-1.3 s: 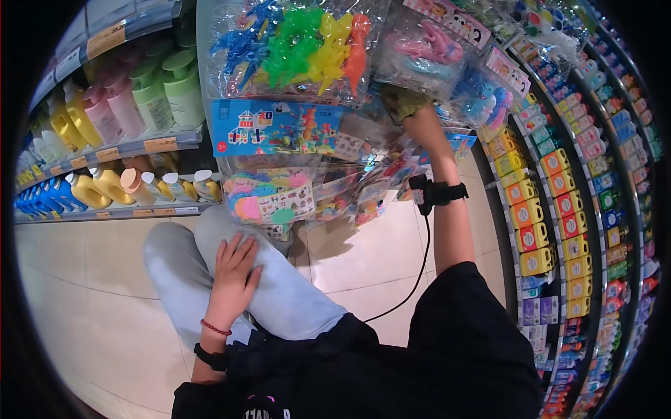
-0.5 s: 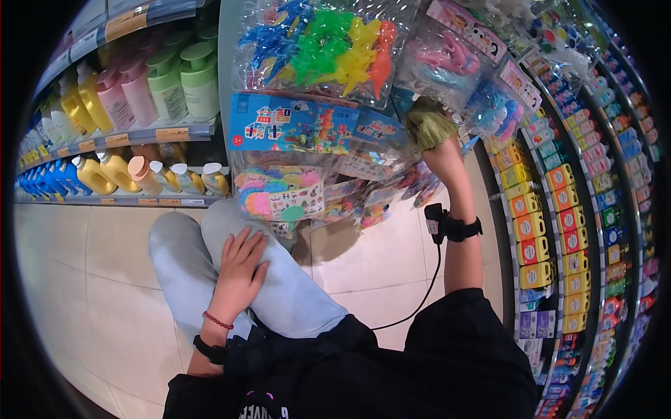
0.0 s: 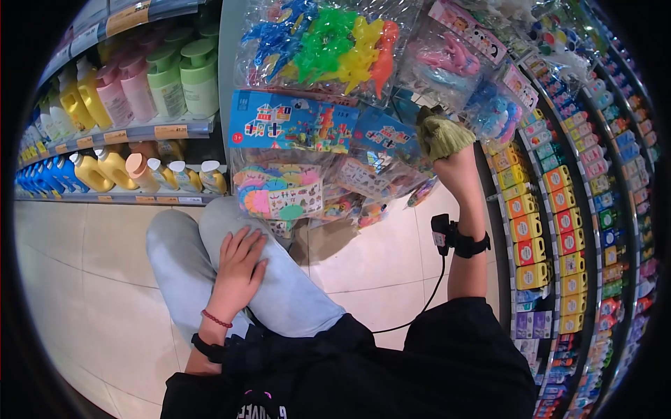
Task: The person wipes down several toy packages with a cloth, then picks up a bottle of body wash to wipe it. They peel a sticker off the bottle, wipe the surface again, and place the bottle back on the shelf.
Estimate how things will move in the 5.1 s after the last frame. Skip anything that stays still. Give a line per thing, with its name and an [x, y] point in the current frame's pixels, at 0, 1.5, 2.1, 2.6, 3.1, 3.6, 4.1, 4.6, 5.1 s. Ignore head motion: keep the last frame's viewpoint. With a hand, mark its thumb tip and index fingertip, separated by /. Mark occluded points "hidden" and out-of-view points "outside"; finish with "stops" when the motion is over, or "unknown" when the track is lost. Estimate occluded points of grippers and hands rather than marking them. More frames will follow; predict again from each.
olive green cloth: [443, 136] [293, 237] [367, 204] [262, 266] [310, 229] [348, 241] [357, 218] [248, 295] [278, 243]
toy blocks bag with blue header: [377, 157] [252, 238] [296, 254] [228, 207] [243, 249] [237, 230] [268, 239] [213, 261] [239, 291]
right hand: [435, 149]/[429, 127] [260, 284]/[269, 220] [355, 179]/[345, 177] [248, 336]/[234, 275] [274, 252]/[290, 220] [347, 287]/[334, 223] [351, 214]/[354, 194] [250, 358]/[222, 325] [260, 255]/[268, 219]

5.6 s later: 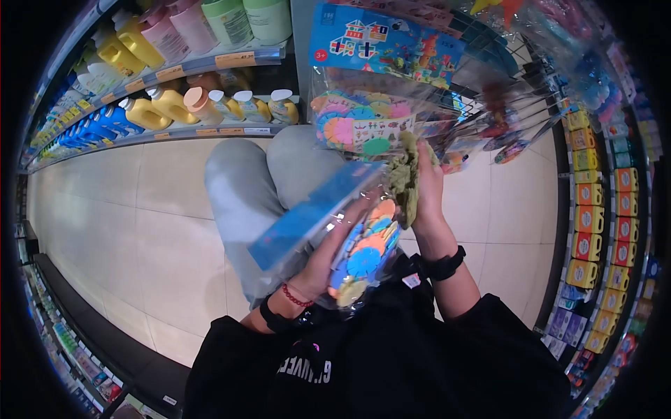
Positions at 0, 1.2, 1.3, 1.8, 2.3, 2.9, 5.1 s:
olive green cloth: [405, 180] [530, 181] [532, 178] [532, 174] [528, 169] [488, 135] hidden
toy blocks bag with blue header: [341, 236] [502, 137] [504, 131] [499, 128] [493, 122] [468, 103] hidden
left hand: [334, 215]/[375, 198] [297, 173]/[310, 168] stops
right hand: [424, 142]/[403, 144] [534, 142]/[526, 133] [536, 137]/[527, 127] [534, 131]/[522, 121] [529, 124]/[518, 116] [502, 105]/[494, 101] unknown

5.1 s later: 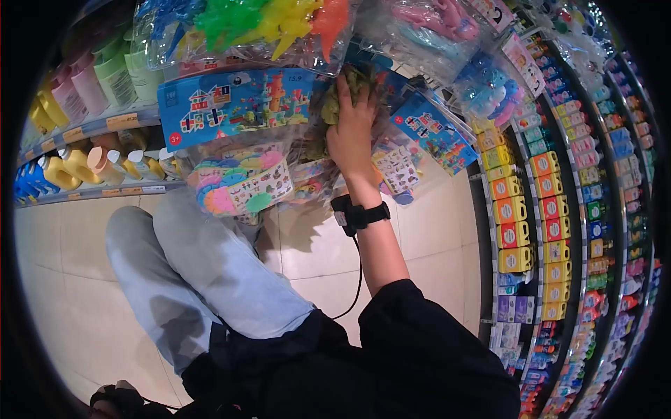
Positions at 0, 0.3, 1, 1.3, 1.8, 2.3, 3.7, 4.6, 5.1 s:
toy blocks bag with blue header: [239, 141] [239, 141] [239, 141] [231, 145] [228, 162] [369, 151] [424, 168] [370, 176] [368, 151]

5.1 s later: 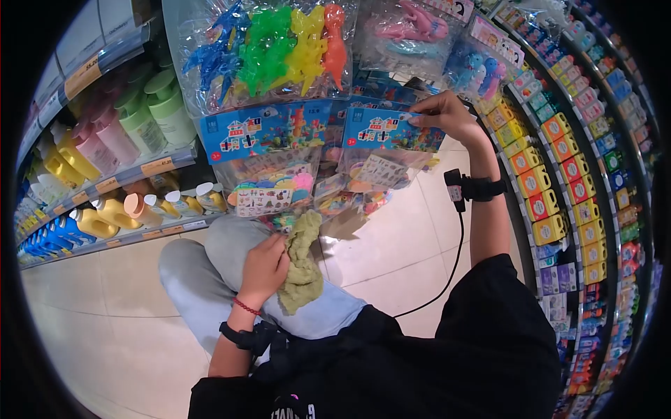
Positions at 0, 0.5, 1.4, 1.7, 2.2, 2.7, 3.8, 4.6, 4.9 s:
toy blocks bag with blue header: [388, 152] [374, 149] [371, 147] [371, 147] [371, 147] [365, 142] [383, 120] stops
toy blocks bag with blue header: [267, 159] [267, 159] [267, 159] [267, 159] [267, 159] [267, 159] [265, 160] [280, 174] [343, 168]
right hand: [413, 123]/[407, 114] [403, 115]/[401, 108] [424, 116]/[418, 92] [426, 124]/[423, 100] [429, 138]/[426, 110] [349, 130]/[402, 109] [291, 106]/[296, 95] [314, 124]/[323, 123] [395, 126]/[400, 136]

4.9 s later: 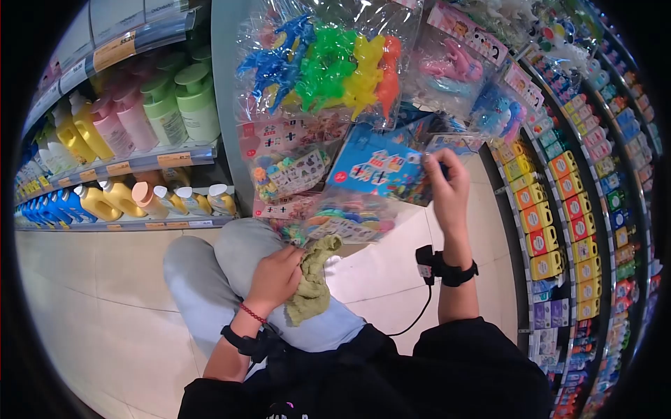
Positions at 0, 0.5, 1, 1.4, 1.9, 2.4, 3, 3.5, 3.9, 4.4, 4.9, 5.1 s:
toy blocks bag with blue header: [367, 191] [404, 193] [394, 177] [395, 178] [388, 161] [394, 169] [395, 175] [392, 173] [395, 178] [390, 175] stops
right hand: [422, 157]/[425, 167] [448, 153]/[452, 166] [424, 136]/[429, 143] [405, 168]/[441, 150] [361, 167]/[405, 141] [371, 191]/[408, 166] [430, 163]/[441, 165] [443, 167]/[441, 170] [434, 175]/[441, 168] [440, 177]/[443, 179] [445, 174]/[440, 179] [445, 168]/[435, 174]

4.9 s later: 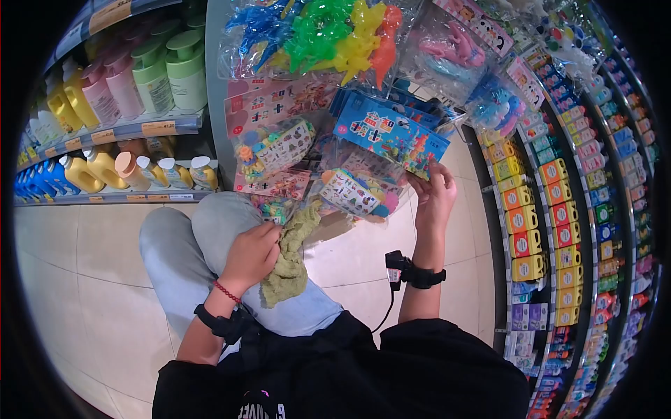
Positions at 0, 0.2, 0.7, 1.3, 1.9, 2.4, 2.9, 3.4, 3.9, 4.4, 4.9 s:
olive green cloth: [288, 258] [289, 257] [288, 258] [289, 257] [288, 257] [288, 256] [289, 257] [288, 257] [291, 257] [290, 250] [340, 228]
toy blocks bag with blue header: [377, 157] [377, 156] [425, 179] [450, 166] [443, 167] [439, 161] [434, 142] [432, 156] stops
left hand: [275, 245]/[280, 233] [275, 246]/[280, 232] [275, 244]/[280, 231] [276, 245]/[280, 230] [275, 245]/[280, 231] [275, 245]/[279, 231] [276, 245]/[281, 231] [275, 244]/[279, 231] [278, 247]/[280, 232] [280, 238]/[283, 228] [291, 230]/[302, 223]
right hand: [436, 161]/[430, 165] [437, 154]/[425, 159] [478, 173]/[471, 165] [485, 157]/[481, 151] [480, 154]/[476, 148] [456, 148]/[463, 148] [416, 151]/[438, 145] [359, 230]/[361, 233] [316, 228]/[310, 244] [291, 228]/[294, 243] [347, 210]/[331, 222]

